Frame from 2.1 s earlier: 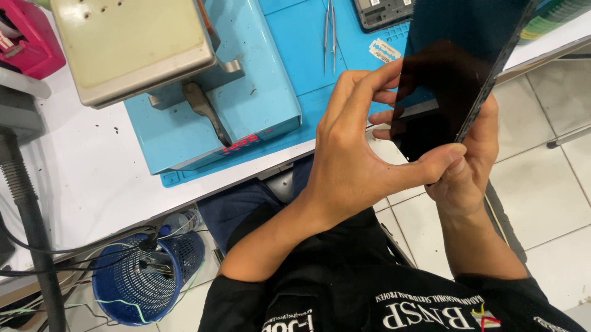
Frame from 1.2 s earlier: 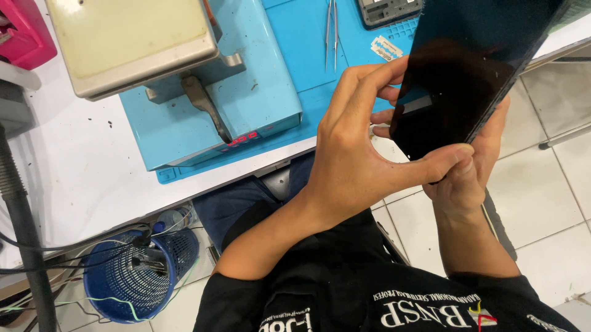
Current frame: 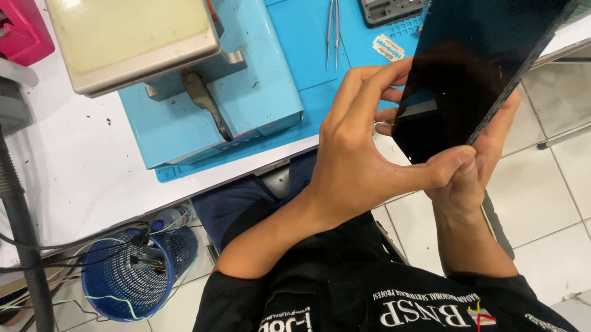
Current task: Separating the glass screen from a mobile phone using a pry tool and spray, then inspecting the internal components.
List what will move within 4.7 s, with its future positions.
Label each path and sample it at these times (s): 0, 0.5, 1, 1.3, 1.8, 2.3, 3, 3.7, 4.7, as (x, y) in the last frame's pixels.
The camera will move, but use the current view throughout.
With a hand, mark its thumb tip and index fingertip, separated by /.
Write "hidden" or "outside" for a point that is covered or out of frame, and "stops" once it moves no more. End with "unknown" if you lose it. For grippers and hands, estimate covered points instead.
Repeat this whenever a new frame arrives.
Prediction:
black phone with cracked screen: (471, 69) (470, 72) (426, 120) (369, 119) (375, 194) (361, 201) (359, 195) (357, 198) (356, 200)
double-edge razor blade: (389, 48) (389, 48) (389, 48) (389, 48) (389, 48) (398, 50) (404, 110) (391, 113) (383, 119)
left hand: (460, 156)/(413, 64) (467, 161)/(408, 60) (302, 92)/(404, 39) (297, 91)/(381, 102) (345, 122)/(428, 153) (330, 138)/(413, 166) (324, 137)/(397, 149) (321, 138)/(392, 148) (318, 143)/(390, 151)
right hand: (464, 157)/(485, 75) (469, 162)/(461, 65) (442, 165)/(384, 91) (420, 156)/(345, 110) (435, 59)/(399, 43) (414, 58)/(406, 43) (402, 116)/(398, 102) (399, 118)/(398, 95) (399, 127)/(408, 89)

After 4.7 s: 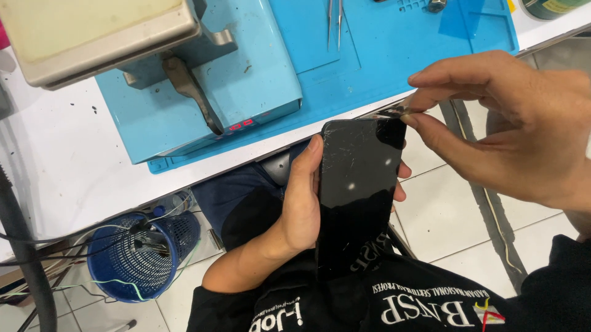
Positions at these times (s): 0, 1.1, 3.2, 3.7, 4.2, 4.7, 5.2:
black phone with cracked screen: (358, 196) (359, 198) (358, 183) (350, 165) stops
double-edge razor blade: (392, 112) (401, 110) (382, 93) (364, 82) stops
green spray can with red straw: (555, 7) (555, 7) hidden (566, 102) (445, 116) (439, 113) (441, 111)
left hand: (318, 134)/(396, 143) (318, 134)/(399, 145) (320, 106)/(399, 121) (313, 100)/(381, 105) stops
right hand: (408, 117)/(420, 74) (412, 113)/(455, 76) unknown

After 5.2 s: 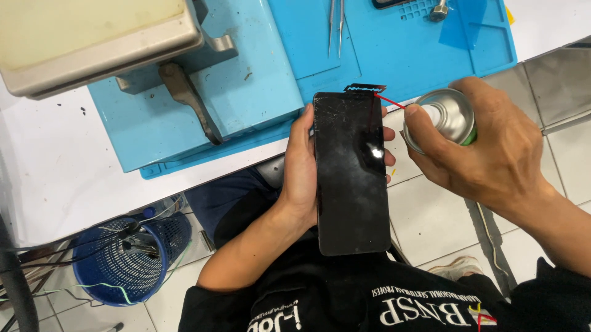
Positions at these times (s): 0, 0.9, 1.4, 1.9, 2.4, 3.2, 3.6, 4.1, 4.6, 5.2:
green spray can with red straw: (441, 121) hidden hidden hidden (542, 23) hidden hidden hidden hidden hidden

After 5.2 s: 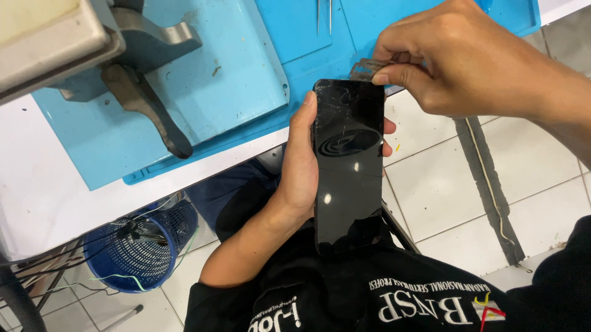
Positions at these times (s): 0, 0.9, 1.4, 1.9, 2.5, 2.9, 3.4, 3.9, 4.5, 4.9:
right hand: (383, 73)/(391, 80) (383, 74)/(397, 83) (381, 75)/(396, 84) (381, 75)/(398, 83) (381, 75)/(395, 85) (382, 76)/(392, 82) (381, 76)/(399, 86) (384, 78)/(396, 83) (385, 78)/(403, 87) (385, 79)/(405, 82)

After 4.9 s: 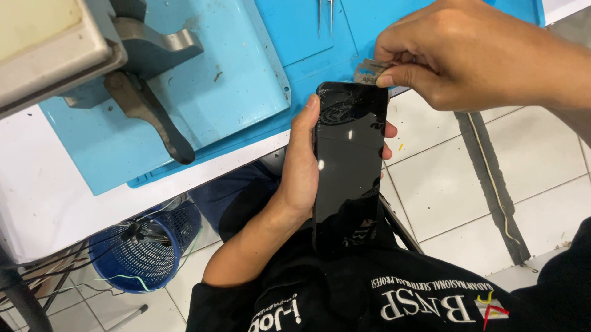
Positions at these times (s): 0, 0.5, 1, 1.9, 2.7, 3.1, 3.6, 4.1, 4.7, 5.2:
black phone with cracked screen: (349, 166) (349, 166) (350, 166) (347, 165) (348, 164) (350, 174) (384, 159) (421, 146) (419, 121) (413, 110)
double-edge razor blade: (371, 71) (372, 74) (371, 79) (360, 84) (357, 75) (397, 35) (393, 17) stops
left hand: (314, 94)/(385, 108) (314, 96)/(384, 110) (314, 95)/(385, 112) (312, 96)/(381, 107) (316, 96)/(381, 107) (321, 105)/(395, 118) (311, 118)/(374, 94) (345, 66)/(429, 14) (428, 195)/(429, 56) (408, 156)/(407, 39)
right hand: (387, 79)/(407, 81) (385, 81)/(398, 81) (383, 83)/(395, 88) (370, 81)/(380, 90) (369, 88)/(377, 85) (389, 68)/(415, 69) (447, 128)/(430, 147) (477, 220)/(375, 160) (409, 206)/(451, 117) (452, 196)/(477, 95)

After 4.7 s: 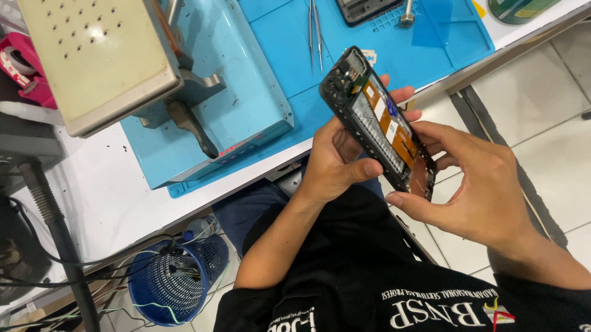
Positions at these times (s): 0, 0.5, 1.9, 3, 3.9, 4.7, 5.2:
black phone with cracked screen: (380, 124) (369, 115) (362, 88) (417, 83) (438, 76) (428, 78) (424, 81)
left hand: (379, 169)/(383, 80) (359, 141)/(365, 69) (344, 92)/(362, 41) (431, 146)/(384, 44) (434, 161)/(386, 56) (429, 161)/(377, 60) (423, 162)/(376, 64)
right hand: (388, 197)/(411, 122) (408, 176)/(415, 101) (457, 149)/(429, 102) (413, 182)/(406, 98) (423, 181)/(431, 99) (418, 182)/(425, 79) (416, 182)/(429, 73)

